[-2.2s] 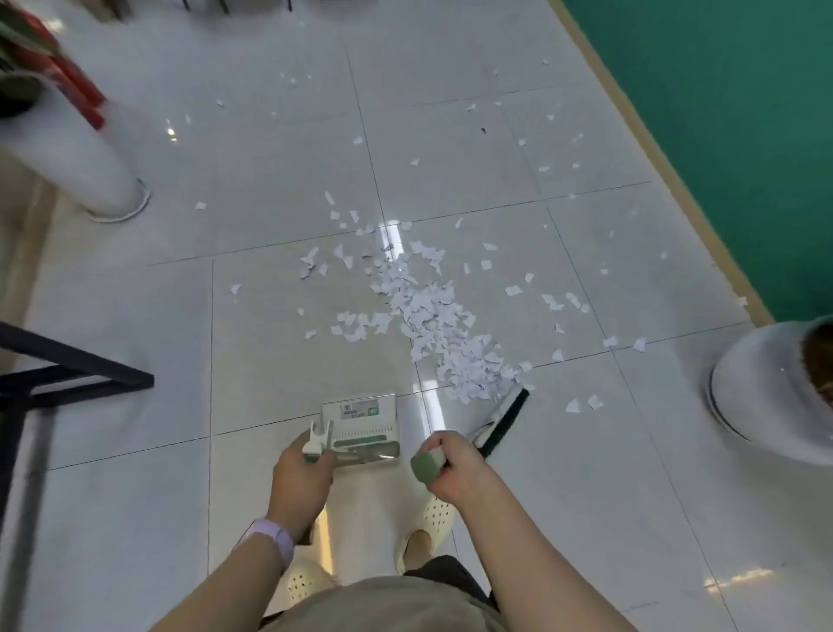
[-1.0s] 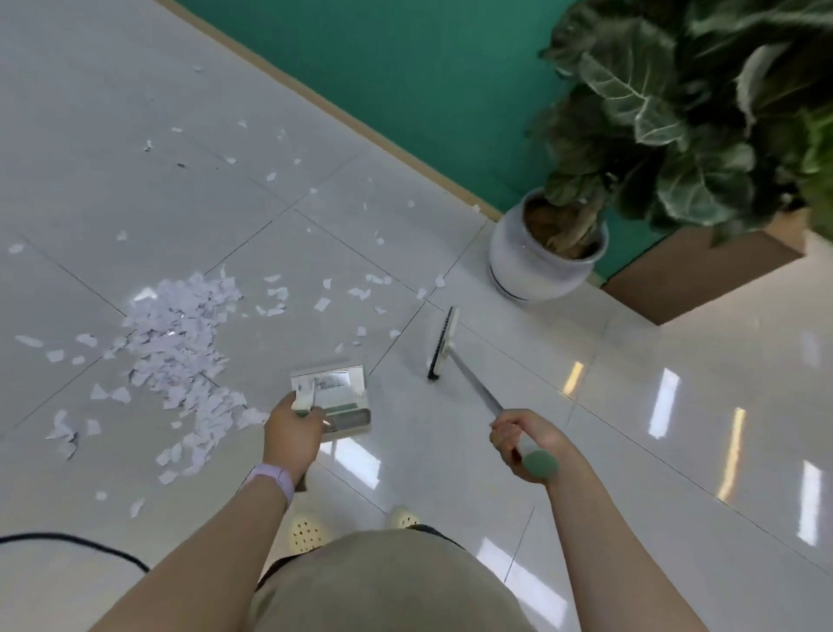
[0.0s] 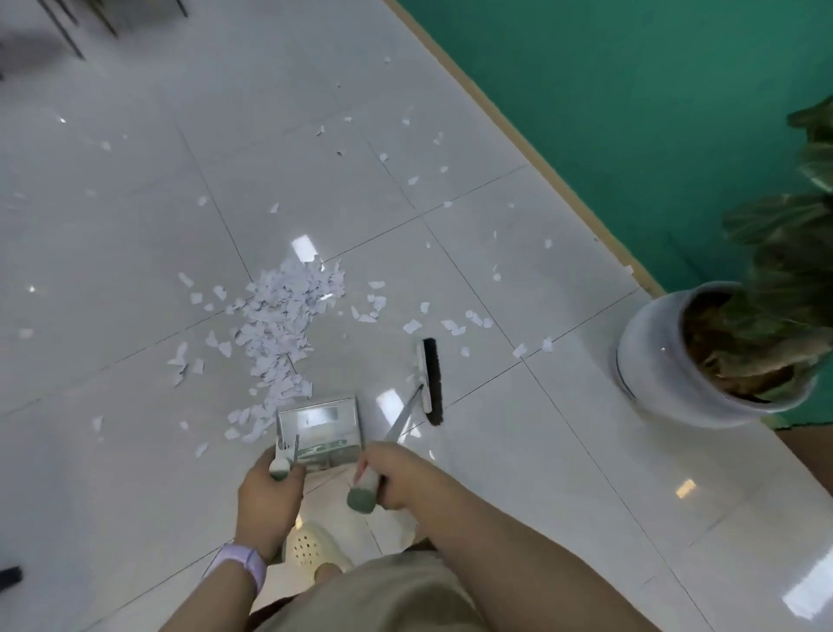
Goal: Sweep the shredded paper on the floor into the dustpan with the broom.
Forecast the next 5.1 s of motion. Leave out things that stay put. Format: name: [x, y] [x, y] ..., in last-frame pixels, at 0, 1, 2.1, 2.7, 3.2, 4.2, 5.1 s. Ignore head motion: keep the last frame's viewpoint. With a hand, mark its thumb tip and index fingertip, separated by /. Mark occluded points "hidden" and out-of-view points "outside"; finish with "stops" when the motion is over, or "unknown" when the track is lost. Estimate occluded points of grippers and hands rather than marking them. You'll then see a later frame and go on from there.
broom with green-tipped handle: [409, 409] [587, 355] [415, 239] [618, 225] [690, 214] [632, 195] [580, 191]
long-handled white dustpan: [319, 431] [438, 319] [357, 271] [498, 246] [511, 226] [498, 192] [496, 195]
left hand: [298, 466]/[301, 455] [421, 341]/[422, 338] [355, 290]/[355, 287] [494, 248]/[490, 244] [515, 240]/[505, 236] [510, 203]/[501, 203] [504, 200]/[497, 200]
right hand: [363, 479]/[359, 469] [582, 423]/[600, 414] [432, 285]/[436, 279] [620, 283]/[616, 281] [680, 260]/[687, 250] [658, 244]/[665, 227] [634, 235]/[642, 220]

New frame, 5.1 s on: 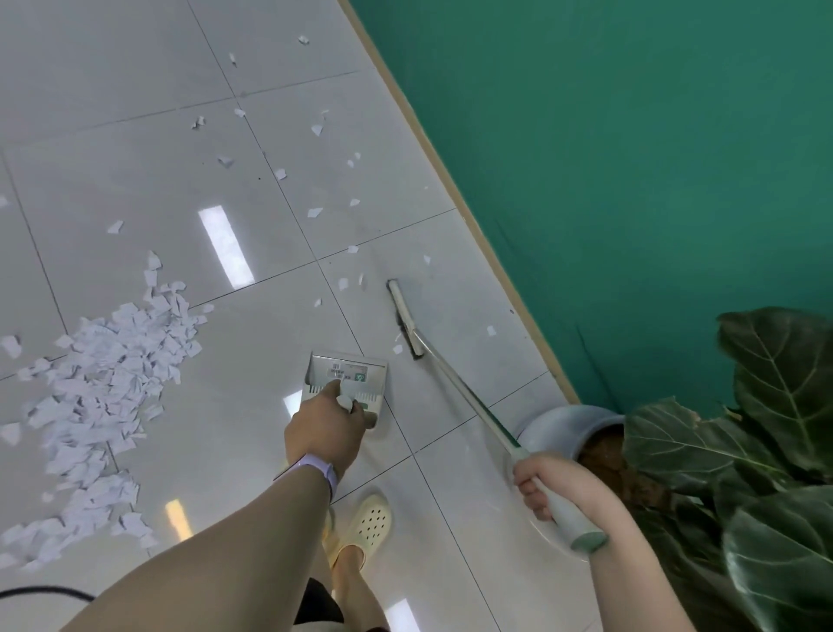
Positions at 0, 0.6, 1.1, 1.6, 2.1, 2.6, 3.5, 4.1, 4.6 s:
broom with green-tipped handle: [465, 391] [524, 399] [373, 363] [383, 363] [479, 290] [395, 223] [478, 83] [417, 43] [400, 26]
long-handled white dustpan: [348, 384] [355, 388] [349, 389] [296, 395] [248, 351] [294, 255] [346, 138] [380, 88] [295, 99]
left hand: [354, 400]/[351, 386] [351, 396]/[349, 387] [346, 407]/[345, 395] [339, 430]/[335, 421] [263, 351]/[258, 352] [279, 280]/[277, 277] [345, 175]/[349, 178] [361, 125]/[369, 127] [288, 118]/[294, 119]
right hand: [518, 486]/[529, 477] [527, 457]/[528, 458] [409, 421]/[415, 413] [454, 463]/[460, 452] [461, 342]/[460, 333] [390, 308]/[380, 304] [490, 138]/[494, 125] [460, 68]/[463, 60] [428, 71]/[425, 62]

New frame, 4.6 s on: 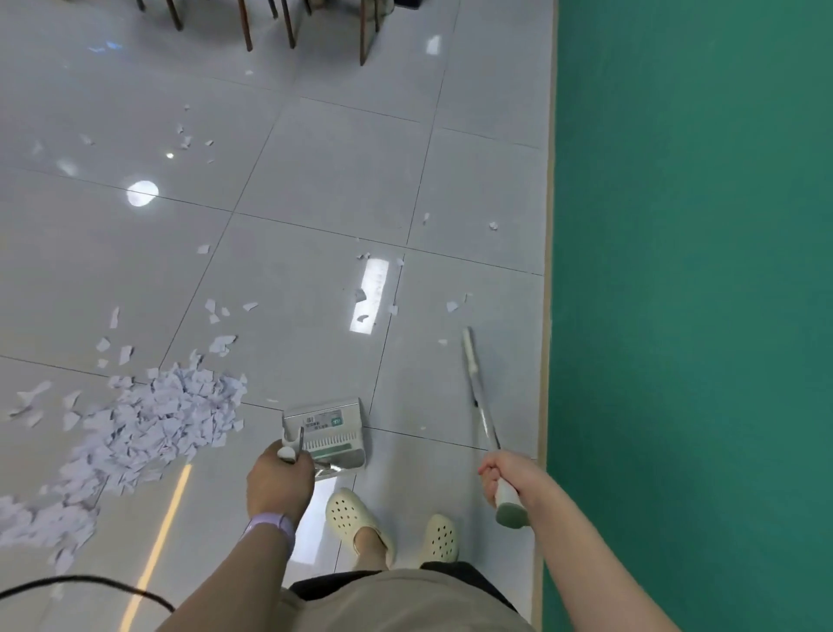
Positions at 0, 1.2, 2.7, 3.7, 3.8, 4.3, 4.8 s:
broom with green-tipped handle: [483, 410] [499, 264] [520, 178] [499, 125] [470, 130] [450, 73] [528, 52]
long-handled white dustpan: [325, 435] [326, 324] [383, 226] [395, 165] [393, 162] [418, 145] [438, 107]
left hand: [300, 457]/[304, 462] [305, 354]/[309, 359] [365, 249]/[367, 255] [385, 178]/[388, 181] [394, 176]/[394, 180] [406, 159]/[412, 160] [425, 120]/[428, 123]
right hand: [480, 480]/[482, 470] [497, 313]/[504, 301] [536, 221]/[547, 207] [492, 161]/[491, 151] [473, 166]/[470, 160] [482, 79]/[486, 74] [533, 83]/[538, 65]

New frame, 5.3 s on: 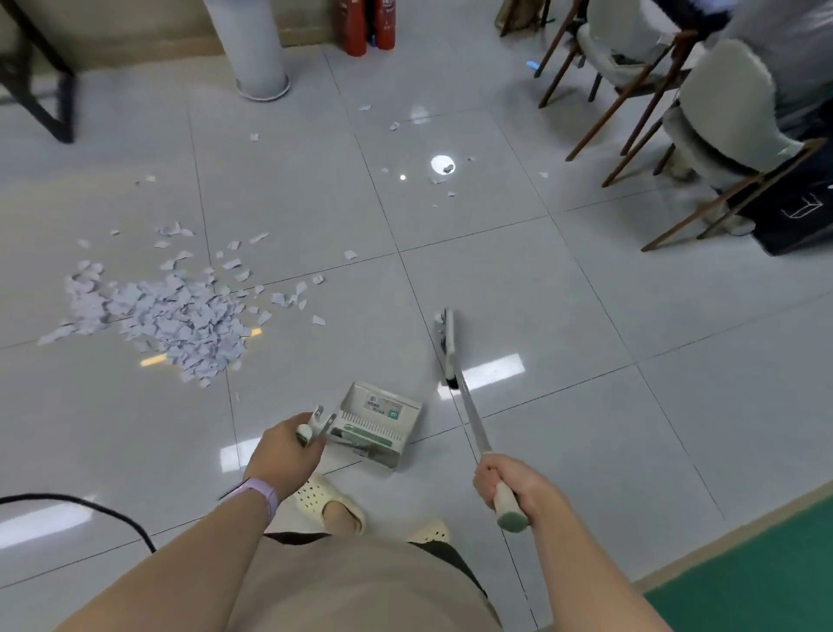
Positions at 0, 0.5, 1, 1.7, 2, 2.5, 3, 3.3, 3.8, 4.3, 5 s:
broom with green-tipped handle: [470, 409] [181, 356] outside [205, 200] [141, 205] outside outside [35, 203] outside outside outside
long-handled white dustpan: [376, 422] [132, 423] outside [65, 385] [34, 320] outside outside outside outside outside outside
pile of shredded white paper: [178, 319] [178, 319] [178, 319] [74, 200] [195, 279] [195, 279] outside outside outside outside outside
left hand: [327, 424]/[325, 430] [104, 455]/[112, 445] outside [16, 416]/[31, 416] outside/[1, 371] outside outside outside outside outside outside
right hand: [480, 479]/[495, 473] [200, 405]/[218, 402] [55, 433]/[70, 417] [222, 225]/[231, 219] [157, 234]/[177, 223] outside outside [53, 241]/[52, 230] outside outside outside

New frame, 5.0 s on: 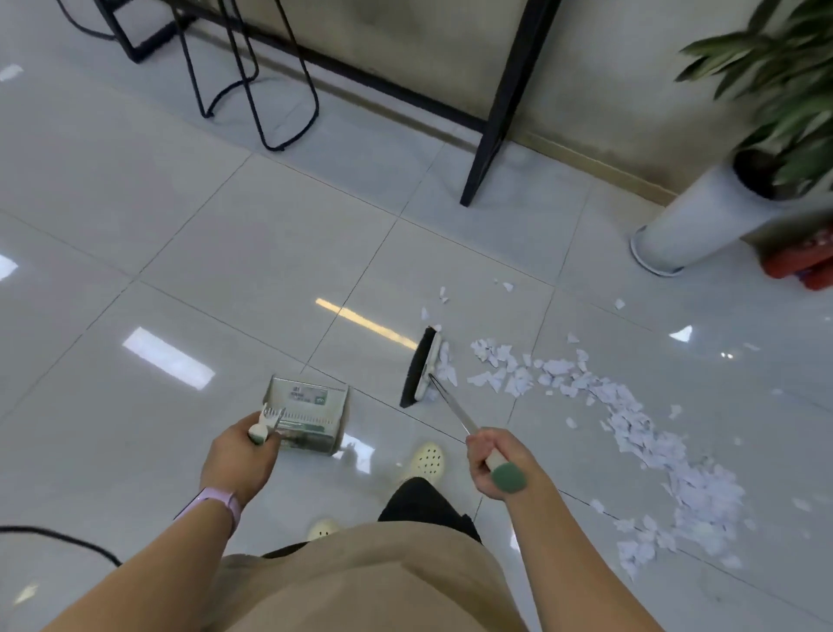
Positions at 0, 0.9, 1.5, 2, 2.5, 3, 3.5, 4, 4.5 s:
broom with green-tipped handle: [449, 399] [698, 386] [452, 208] [535, 261] [740, 316] [691, 204] [608, 184] [685, 239] [668, 220]
long-handled white dustpan: [306, 413] [541, 330] [391, 255] [408, 244] [497, 234] [584, 205] [546, 160] [581, 146] [576, 168]
pile of shredded white paper: [653, 446] [698, 481] [698, 481] [698, 481] [726, 448] [729, 431] [729, 431] [711, 410] [695, 480]
left hand: [273, 434]/[282, 418] [480, 316]/[488, 314] [357, 247]/[351, 250] [392, 232]/[387, 239] [490, 212]/[484, 219] [547, 182]/[542, 185] [524, 135]/[520, 136] [548, 122]/[537, 129] [552, 144]/[545, 149]
right hand: [468, 441]/[475, 438] [637, 396]/[657, 393] [449, 243]/[455, 238] [536, 298]/[545, 297] [703, 322]/[724, 322] [665, 230]/[684, 229] [602, 200]/[603, 207] [634, 238]/[635, 238] [643, 244]/[658, 242]

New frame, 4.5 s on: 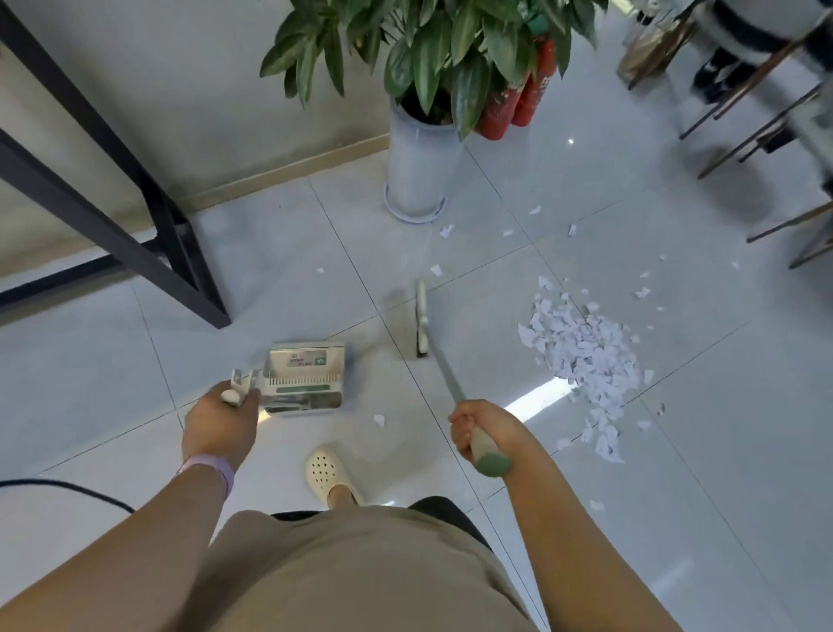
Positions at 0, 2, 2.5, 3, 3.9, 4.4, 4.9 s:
broom with green-tipped handle: [445, 371] hidden hidden [601, 218] [560, 122] [620, 186] [644, 129]
long-handled white dustpan: [305, 378] [270, 280] [313, 209] [483, 193] [476, 162] [506, 150] [551, 143]
pile of shredded white paper: [588, 356] [588, 356] [588, 356] [588, 356] [588, 356] [658, 189] [613, 341]
left hand: [251, 390]/[250, 402] [251, 292]/[249, 304] [304, 246]/[306, 256] [447, 193]/[440, 209] [446, 176]/[435, 182] [485, 144]/[473, 150] [523, 133]/[511, 139]

